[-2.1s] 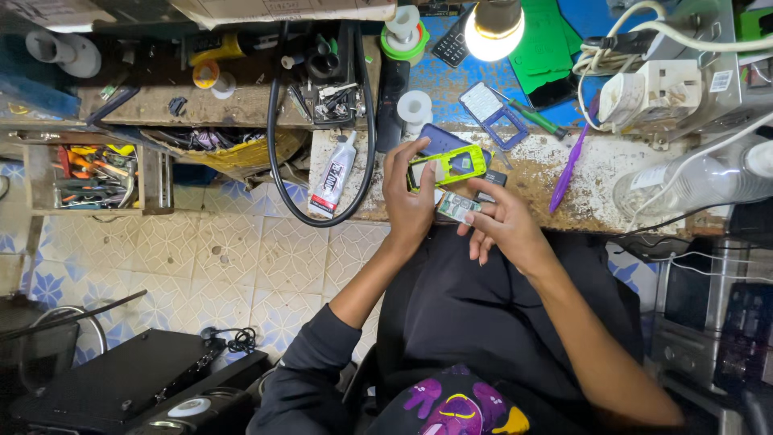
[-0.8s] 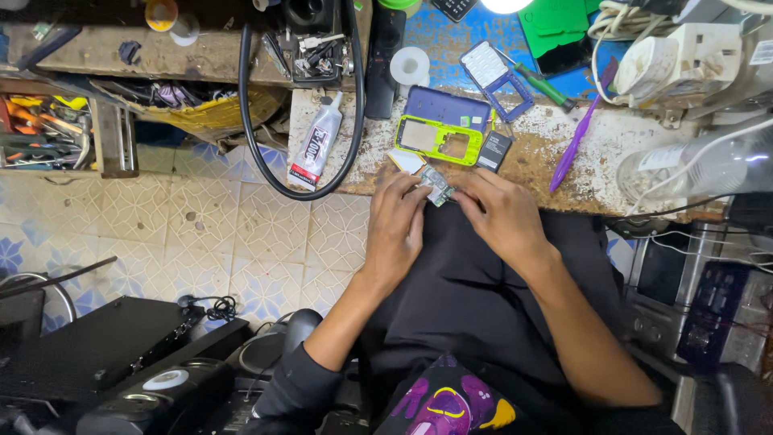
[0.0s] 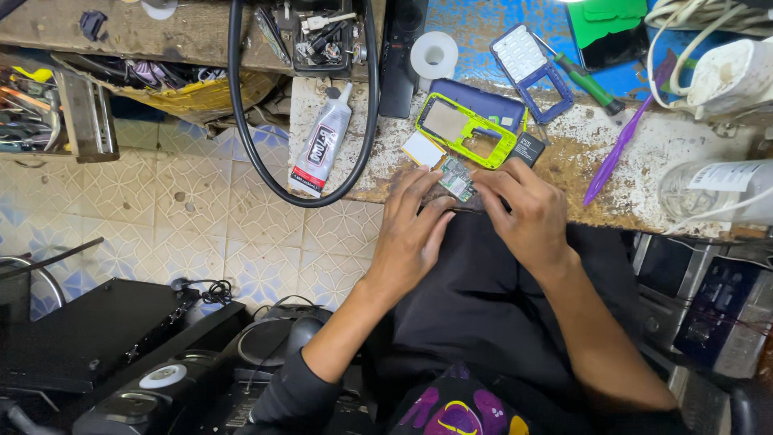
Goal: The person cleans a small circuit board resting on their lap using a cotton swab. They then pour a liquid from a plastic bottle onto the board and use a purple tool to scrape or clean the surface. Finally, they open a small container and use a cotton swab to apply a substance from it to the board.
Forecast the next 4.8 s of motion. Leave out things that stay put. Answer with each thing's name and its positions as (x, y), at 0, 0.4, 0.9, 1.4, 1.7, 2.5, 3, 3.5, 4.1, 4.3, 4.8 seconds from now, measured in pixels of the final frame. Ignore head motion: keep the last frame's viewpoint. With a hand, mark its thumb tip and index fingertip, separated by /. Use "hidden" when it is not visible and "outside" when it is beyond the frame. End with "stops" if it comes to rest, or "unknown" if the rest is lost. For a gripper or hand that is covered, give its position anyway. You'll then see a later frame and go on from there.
small metal tweezers: hidden hidden (549, 140) (535, 198) (534, 218) (479, 199) stops
left hand: (452, 213)/(455, 198) (453, 213)/(453, 202) (449, 213)/(450, 184) (447, 213)/(451, 179) (450, 213)/(455, 184) stops
right hand: (477, 183)/(471, 176) (513, 173)/(516, 161) (569, 176)/(550, 152) (526, 225)/(538, 207) (529, 218)/(537, 219) (489, 202)/(483, 194) (489, 206)/(484, 196) (485, 204)/(479, 194) stops

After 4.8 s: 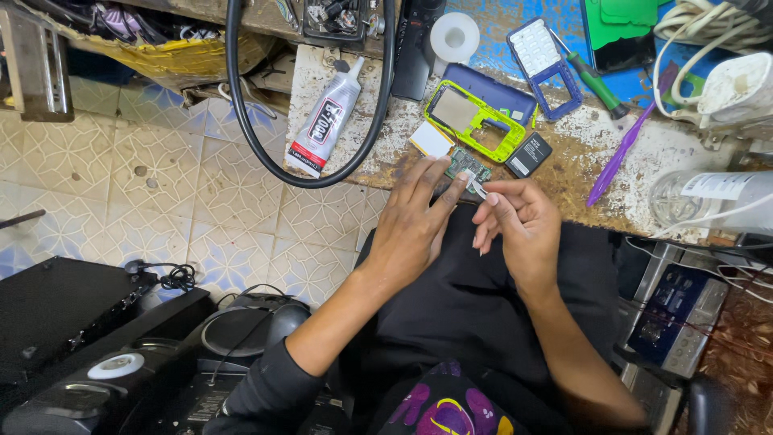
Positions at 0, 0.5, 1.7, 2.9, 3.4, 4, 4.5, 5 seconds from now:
left hand: (448, 203)/(466, 174) (449, 204)/(464, 175) (433, 204)/(466, 173) (436, 204)/(464, 180) (432, 215)/(459, 179) (432, 223)/(466, 181) (431, 213)/(467, 181) (427, 212)/(468, 177)
right hand: (493, 194)/(486, 184) (493, 195)/(484, 185) (491, 190)/(483, 181) (485, 191)/(475, 185) (482, 181)/(483, 179) (489, 196)/(481, 186) stops

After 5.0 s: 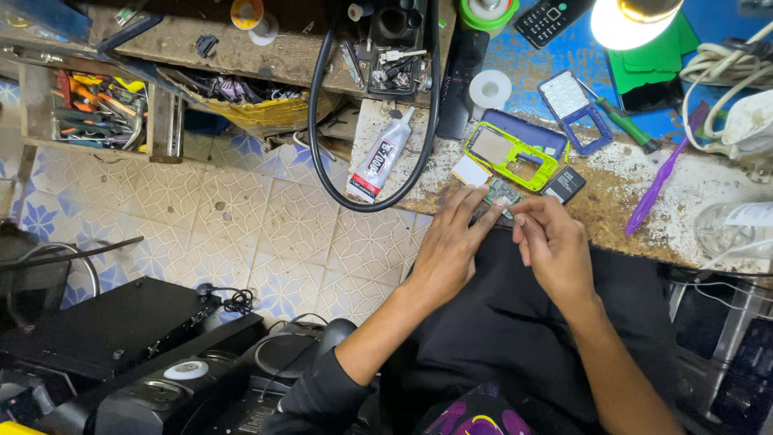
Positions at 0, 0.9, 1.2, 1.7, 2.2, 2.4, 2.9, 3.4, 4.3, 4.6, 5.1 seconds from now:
small metal tweezers: (508, 213) (583, 173) (583, 173) (583, 173) (583, 173) (583, 173) hidden hidden (524, 209) (527, 208) (523, 193)
tiny white square card: hidden hidden hidden hidden hidden hidden (517, 212) (580, 211) hidden hidden hidden
right hand: (521, 215)/(512, 210) (517, 204)/(522, 197) (509, 211)/(517, 198) (515, 207)/(516, 205) (516, 213)/(516, 210) (527, 206)/(526, 201) (517, 213)/(518, 207) (597, 204)/(603, 198) (540, 219)/(533, 210) (549, 216)/(534, 202) (540, 177)/(526, 180)

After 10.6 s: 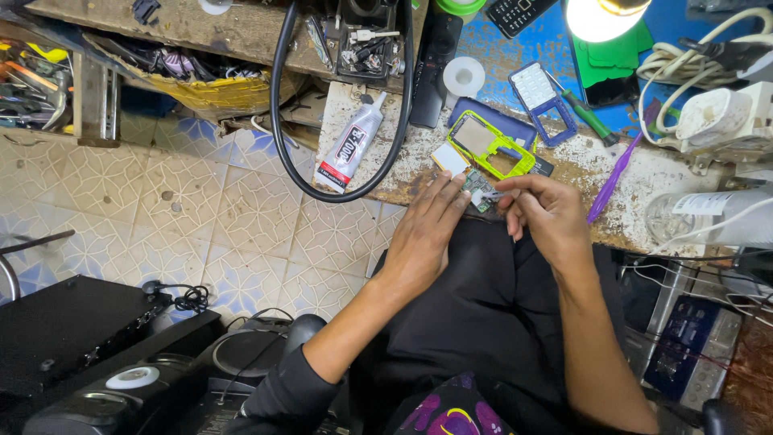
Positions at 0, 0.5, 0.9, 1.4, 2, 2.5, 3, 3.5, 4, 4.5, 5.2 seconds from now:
small metal tweezers: (496, 195) (506, 190) (503, 197) (471, 211) (493, 207) (487, 213) (487, 212) (489, 211) (490, 211) (500, 211) (510, 194)
left hand: (444, 221)/(469, 193) (444, 219)/(471, 192) (446, 220)/(472, 192) (466, 220)/(465, 197) (453, 207)/(458, 202) (458, 217)/(478, 198) (453, 218)/(478, 197) (459, 218)/(477, 197) (477, 213)/(480, 198) (479, 213)/(483, 202) (485, 210)/(485, 203)
right hand: (519, 194)/(496, 181) (526, 193)/(506, 182) (517, 192)/(500, 184) (491, 211)/(478, 201) (507, 213)/(496, 204) (501, 216)/(500, 216) (499, 218)/(496, 219) (499, 217)/(496, 218) (501, 214)/(501, 219) (504, 213)/(505, 220) (517, 199)/(523, 198)

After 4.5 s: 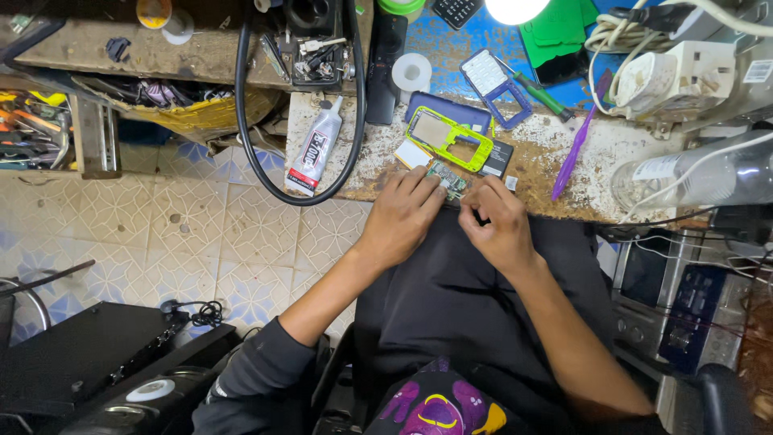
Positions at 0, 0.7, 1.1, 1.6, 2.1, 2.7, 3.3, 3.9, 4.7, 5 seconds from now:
small metal tweezers: (461, 197) (467, 179) (467, 182) (467, 183) stops
left hand: (440, 201)/(443, 190) (445, 197)/(445, 191) (450, 199)/(445, 191) (447, 197)/(450, 188) (446, 200)/(450, 188) (452, 199)/(450, 188) (450, 193)/(449, 186) (449, 195)/(451, 184) (449, 188)/(451, 183) (450, 187)/(451, 183)
right hand: (467, 199)/(466, 205) (474, 184)/(480, 182) (473, 184)/(478, 182) (473, 186)/(476, 184) (471, 188)/(476, 186) (471, 187)/(475, 185) (470, 188)/(474, 183) (472, 188)/(475, 184) stops

